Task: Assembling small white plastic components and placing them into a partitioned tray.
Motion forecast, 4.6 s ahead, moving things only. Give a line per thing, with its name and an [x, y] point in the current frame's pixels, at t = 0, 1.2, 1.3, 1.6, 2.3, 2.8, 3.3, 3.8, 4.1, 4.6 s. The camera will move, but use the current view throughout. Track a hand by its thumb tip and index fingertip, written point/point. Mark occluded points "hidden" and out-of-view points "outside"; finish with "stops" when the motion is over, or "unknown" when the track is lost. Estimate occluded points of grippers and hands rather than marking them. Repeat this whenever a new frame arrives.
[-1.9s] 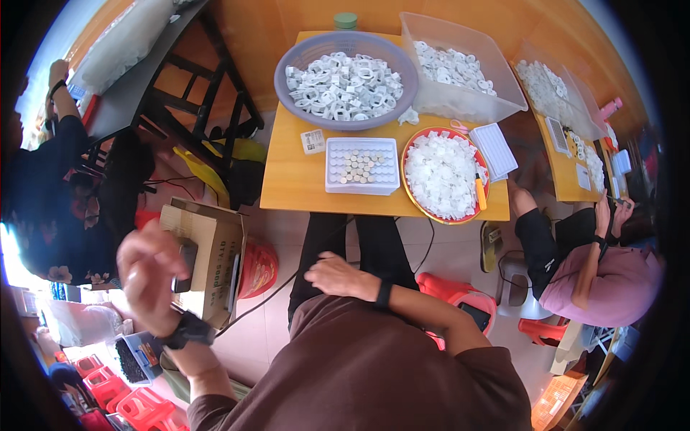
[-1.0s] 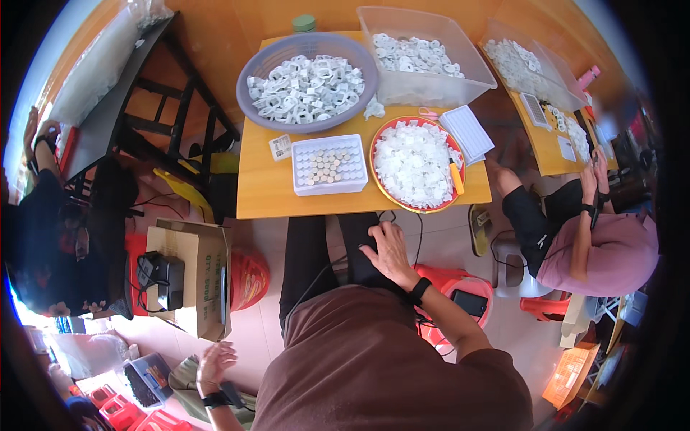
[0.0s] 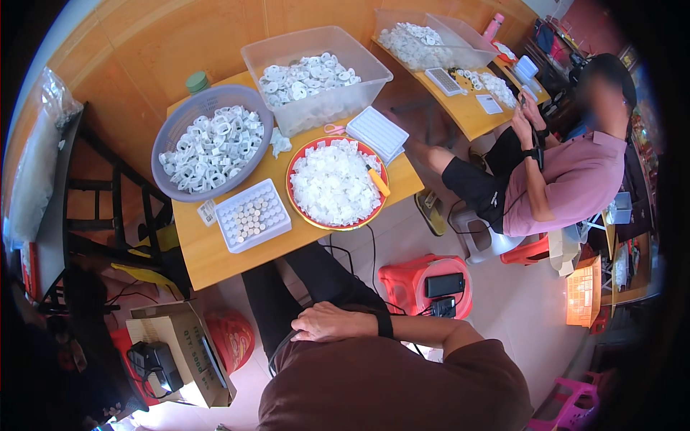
round white plastic housing: hidden hidden hidden hidden hidden hidden hidden [228, 169] [224, 169] [253, 272]
right hand: [296, 340]/[306, 330] [302, 331]/[314, 322] [303, 330]/[314, 322] [315, 309]/[319, 299] [354, 218]/[353, 207] [286, 197]/[285, 193] [244, 156]/[244, 154] [232, 179]/[225, 173] [223, 169]/[225, 164] [252, 269]/[240, 261]

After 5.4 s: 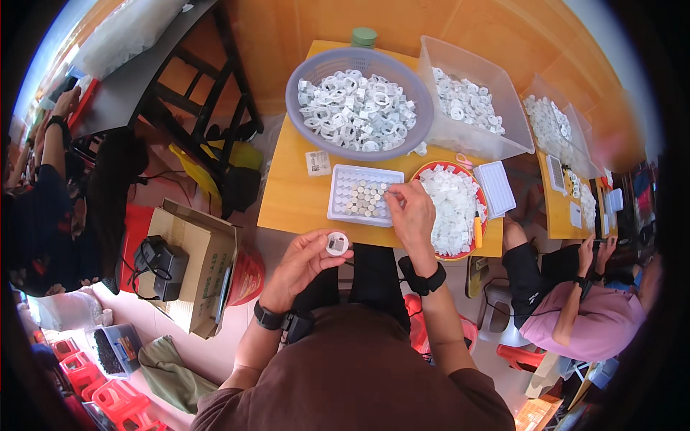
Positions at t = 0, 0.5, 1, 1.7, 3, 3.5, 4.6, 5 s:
round white plastic housing: [336, 244] [341, 234] [350, 237] [350, 237] [340, 241] [341, 232] [354, 245] [363, 249]
silver button battery: hidden [374, 219] [352, 238] [350, 239] [340, 243] [341, 235] hidden hidden
left hand: [321, 237]/[340, 234] [327, 230]/[342, 222] [341, 236]/[350, 225] [337, 235]/[349, 225] [329, 238]/[341, 229] [328, 229]/[341, 221] [348, 241]/[355, 232] [358, 246]/[366, 237]
right hand: [390, 197]/[394, 194] [379, 219]/[382, 215] [360, 241]/[359, 234] [396, 225]/[395, 214] [382, 177]/[383, 179] [391, 180]/[389, 176] [365, 248]/[361, 239] [371, 254]/[370, 244]

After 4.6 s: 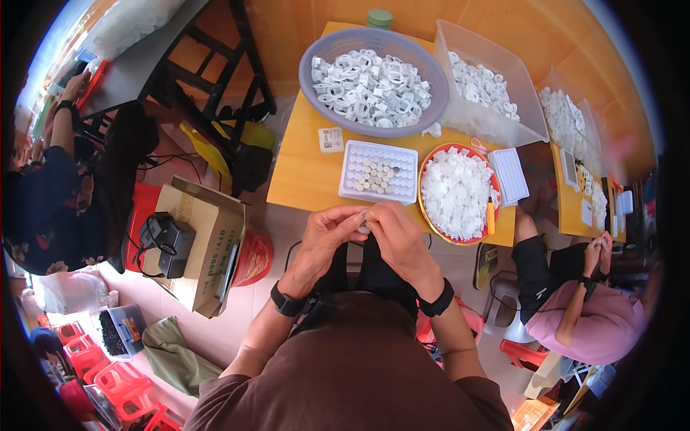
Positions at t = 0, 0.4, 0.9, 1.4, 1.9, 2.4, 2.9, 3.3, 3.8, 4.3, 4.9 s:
round white plastic housing: [364, 223] [373, 227] [376, 232] [377, 233] [386, 231] [379, 232] [387, 233] [381, 234] hidden hidden [371, 230]
small white plastic cover: hidden hidden hidden hidden hidden hidden hidden hidden hidden [466, 209] [445, 204]
silver button battery: [365, 220] [371, 225] [377, 230] [377, 232] [388, 227] [380, 230] [389, 232] hidden hidden hidden hidden
left hand: [358, 219]/[366, 210] [368, 224]/[376, 215] [371, 231]/[378, 221] [369, 230]/[378, 221] [380, 226]/[389, 219] [371, 227]/[379, 219] [378, 227]/[389, 222] [369, 227]/[381, 222] unknown
right hand: [375, 227]/[371, 216] [382, 233]/[380, 221] [385, 235]/[389, 231] [386, 236]/[389, 230] [392, 230]/[396, 226] [381, 230]/[388, 224] [389, 232]/[397, 219] [403, 226]/[405, 220] [466, 207]/[471, 201] [465, 210]/[468, 207] [451, 206]/[449, 201]

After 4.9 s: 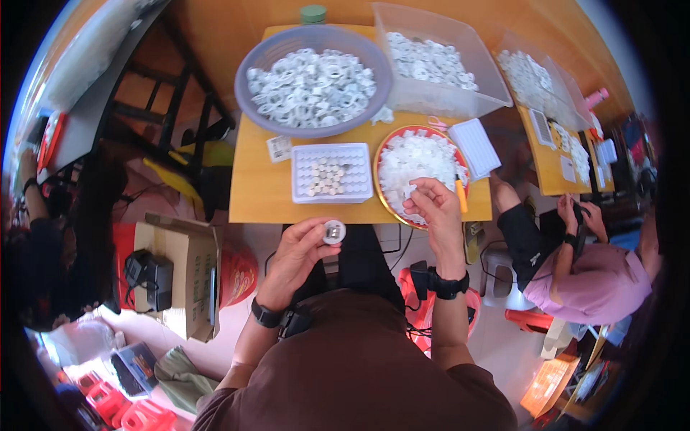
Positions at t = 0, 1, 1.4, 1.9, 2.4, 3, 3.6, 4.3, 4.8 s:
small white plastic cover: [409, 192] [335, 230] [335, 227] [338, 224] [335, 226] [334, 226] [334, 230] hidden hidden
left hand: [319, 227]/[333, 219] [326, 227]/[338, 219] [329, 227]/[336, 217] [335, 229]/[338, 218] [337, 229]/[338, 218] [335, 229]/[336, 219] [332, 228]/[335, 220] [336, 233]/[334, 209] [335, 237]/[333, 216]
right hand: [415, 193]/[412, 187] [344, 235]/[344, 230] [342, 230]/[343, 222] [344, 227]/[348, 221] [342, 226]/[345, 221] [339, 227]/[343, 224] [338, 227]/[341, 222] [345, 227]/[345, 216] [348, 229]/[347, 219]

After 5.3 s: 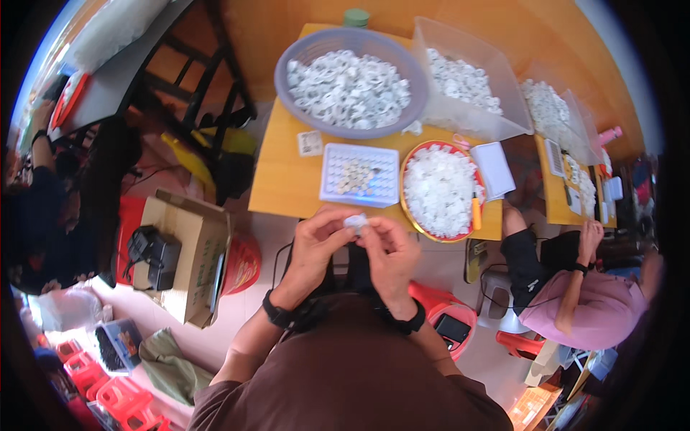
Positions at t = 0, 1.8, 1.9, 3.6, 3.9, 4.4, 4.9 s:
round white plastic housing: hidden hidden hidden [366, 103] [372, 97] [349, 197] [325, 224]
left hand: [351, 231]/[355, 214] [321, 224]/[331, 217] [319, 224]/[328, 216] unknown
right hand: [365, 228]/[365, 222] [375, 97]/[346, 73] [372, 100]/[342, 78] [367, 108]/[369, 99] [371, 107]/[371, 97] [365, 191]/[347, 186] [337, 224]/[337, 212]

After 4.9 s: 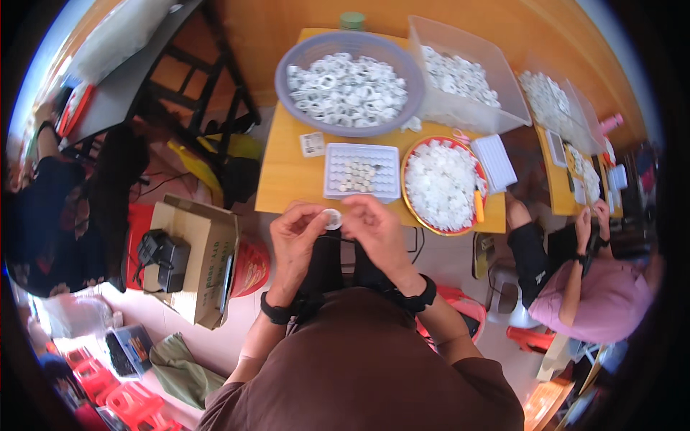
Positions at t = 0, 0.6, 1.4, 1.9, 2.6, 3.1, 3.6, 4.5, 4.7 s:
round white plastic housing: [332, 219] [355, 233] [339, 221] [346, 219] stops
silver button battery: hidden hidden hidden hidden hidden hidden [372, 187] [347, 223] [347, 223]
left hand: [328, 218]/[328, 211] [344, 230]/[351, 222] [325, 217]/[336, 208] [333, 215]/[342, 207] [337, 218]/[345, 210] stops
right hand: [344, 218]/[344, 207] [360, 232]/[360, 227] [382, 167]/[382, 165] [361, 218]/[362, 213] [359, 223]/[359, 221] [370, 222]/[369, 209] [378, 189]/[381, 187] [359, 224]/[359, 220] [358, 230]/[354, 223]

